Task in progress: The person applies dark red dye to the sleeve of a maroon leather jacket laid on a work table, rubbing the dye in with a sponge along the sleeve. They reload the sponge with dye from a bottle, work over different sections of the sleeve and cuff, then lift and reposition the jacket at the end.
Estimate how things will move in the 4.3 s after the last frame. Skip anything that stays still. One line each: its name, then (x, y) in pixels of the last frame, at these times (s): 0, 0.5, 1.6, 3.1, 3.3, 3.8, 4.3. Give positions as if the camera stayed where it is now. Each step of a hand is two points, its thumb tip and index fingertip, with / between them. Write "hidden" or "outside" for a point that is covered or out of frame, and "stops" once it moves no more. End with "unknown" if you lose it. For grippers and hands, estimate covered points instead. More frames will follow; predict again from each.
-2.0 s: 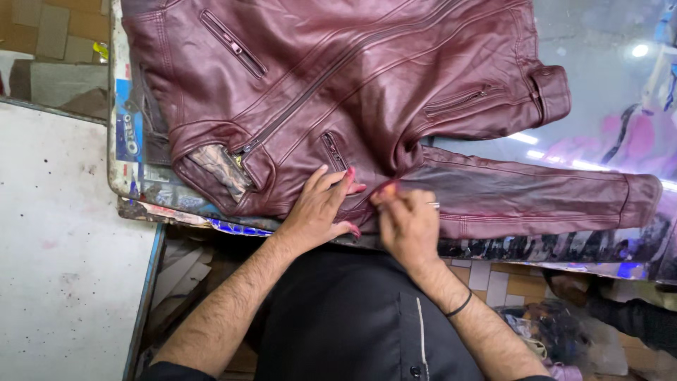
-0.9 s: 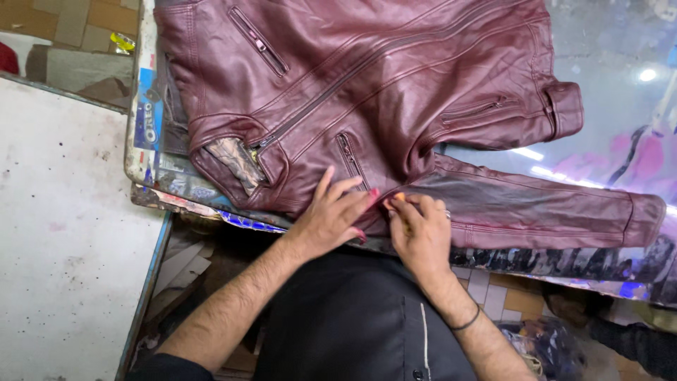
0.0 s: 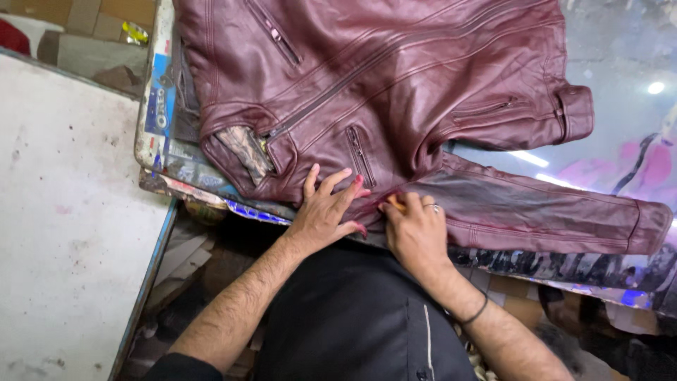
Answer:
dye-stained orange sponge: (394, 200) (365, 206) (378, 204) hidden (377, 204) (466, 202) (411, 206)
left hand: (364, 232)/(360, 175) (363, 238)/(360, 177) (360, 241)/(342, 178) (394, 228)/(360, 193) (394, 229)/(361, 199) (421, 227)/(386, 204) (413, 228)/(371, 196)
right hand: (389, 220)/(382, 204) (372, 221)/(366, 206) (380, 224)/(369, 208) (421, 209)/(404, 206) (406, 216)/(384, 206) (486, 215)/(467, 204) (436, 221)/(411, 207)

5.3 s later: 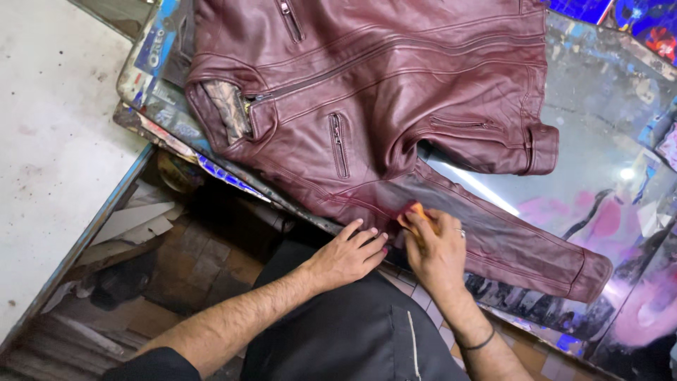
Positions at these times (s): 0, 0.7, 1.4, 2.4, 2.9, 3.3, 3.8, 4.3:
dye-stained orange sponge: (413, 214) (400, 211) (396, 219) (434, 239) (428, 226) (351, 193) (364, 203) (451, 248)
left hand: (372, 264)/(383, 251) (355, 261)/(371, 255) (354, 262)/(364, 256) (353, 253)/(370, 251) (343, 249)/(366, 255) (312, 208)/(319, 186) (306, 205)/(309, 181) (303, 210)/(307, 184)
right hand: (406, 234)/(410, 213) (388, 225)/(389, 207) (387, 240)/(385, 217) (422, 251)/(420, 237) (415, 243)/(415, 225) (351, 213)/(352, 198) (355, 218)/(353, 200) (443, 258)/(443, 246)

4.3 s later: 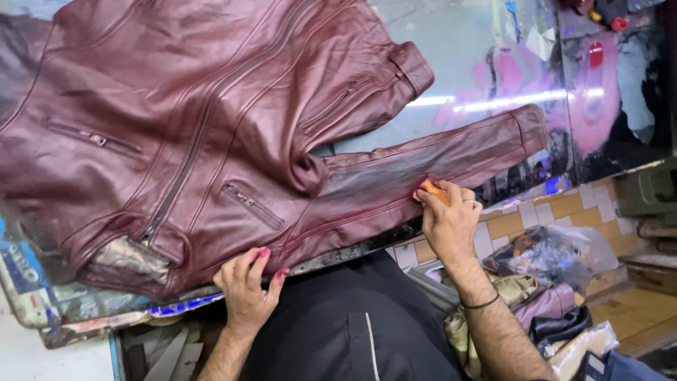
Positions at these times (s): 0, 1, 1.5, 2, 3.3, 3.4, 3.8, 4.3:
dye-stained orange sponge: (429, 190) (592, 90) (602, 64) (598, 44) (462, 156) (412, 164) (424, 147) (410, 171)
right hand: (429, 204)/(422, 194) (589, 97)/(597, 85) (600, 72)/(603, 60) (600, 64)/(602, 50) (452, 177)/(455, 165) (429, 177)/(427, 166) (418, 164)/(412, 155) (420, 186)/(413, 179)

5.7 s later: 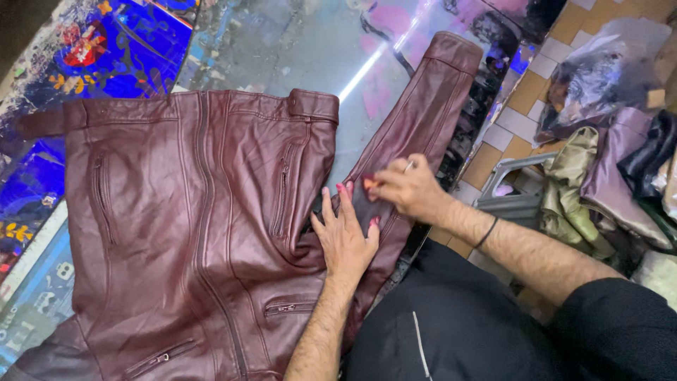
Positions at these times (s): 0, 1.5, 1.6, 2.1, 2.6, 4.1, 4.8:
dye-stained orange sponge: (370, 186) (423, 80) (428, 63) (441, 65) (445, 89) (411, 107) (412, 108)
left hand: (375, 222)/(338, 184) (378, 217)/(344, 181) (379, 216)/(346, 180) (381, 213)/(348, 178) (382, 214)/(352, 174) stops
right hand: (386, 186)/(374, 185) (428, 94)/(414, 95) (439, 76)/(422, 73) (449, 80)/(437, 82) (467, 92)/(452, 94) (419, 129)/(407, 131) (425, 119)/(411, 118)

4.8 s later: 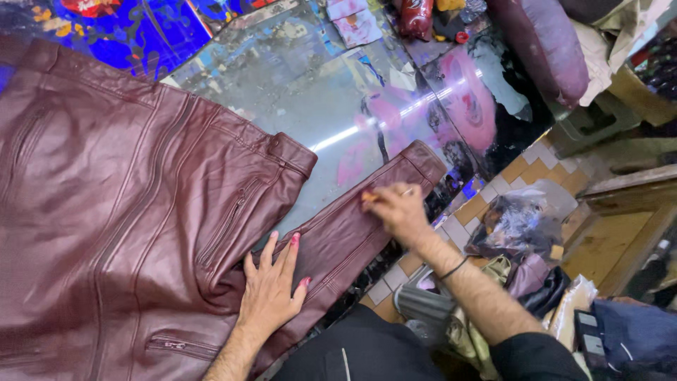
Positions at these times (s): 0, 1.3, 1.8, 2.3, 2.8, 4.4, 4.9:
dye-stained orange sponge: (368, 198) (401, 155) (399, 193) (376, 210) (379, 197) hidden hidden
right hand: (376, 212)/(364, 206) (407, 176)/(395, 171) (399, 211)/(390, 205) (397, 212)/(385, 210) (387, 210)/(377, 205) (416, 180)/(411, 176) (407, 182)/(402, 177)

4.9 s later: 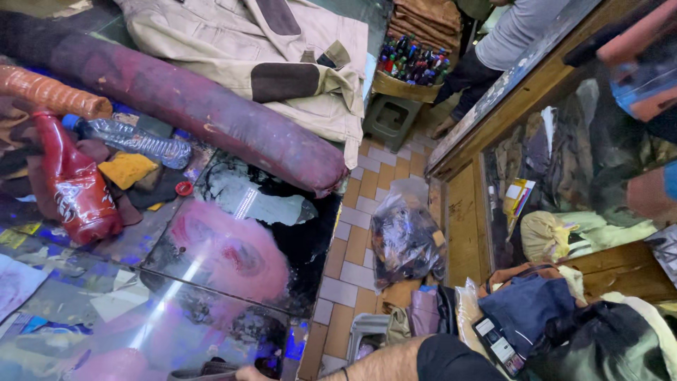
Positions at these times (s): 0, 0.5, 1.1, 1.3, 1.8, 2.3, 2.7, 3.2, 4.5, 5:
dye-stained orange sponge: hidden (238, 322) (236, 339) (240, 334) (238, 320) (236, 320) (243, 328) (239, 329) (294, 232) (294, 233)
red plastic dye bottle: (77, 185) (77, 185) (77, 177) (81, 180) (59, 188) (73, 324) (76, 340) (87, 312) (96, 290) (130, 298)
right hand: (229, 380)/(220, 378) (248, 341)/(249, 323) (245, 347)/(254, 332) (244, 339)/(259, 333) (239, 336)/(254, 313) (241, 335)/(253, 313) (241, 338)/(256, 312) (240, 341)/(253, 311) (296, 238)/(305, 216) (297, 240)/(305, 219)

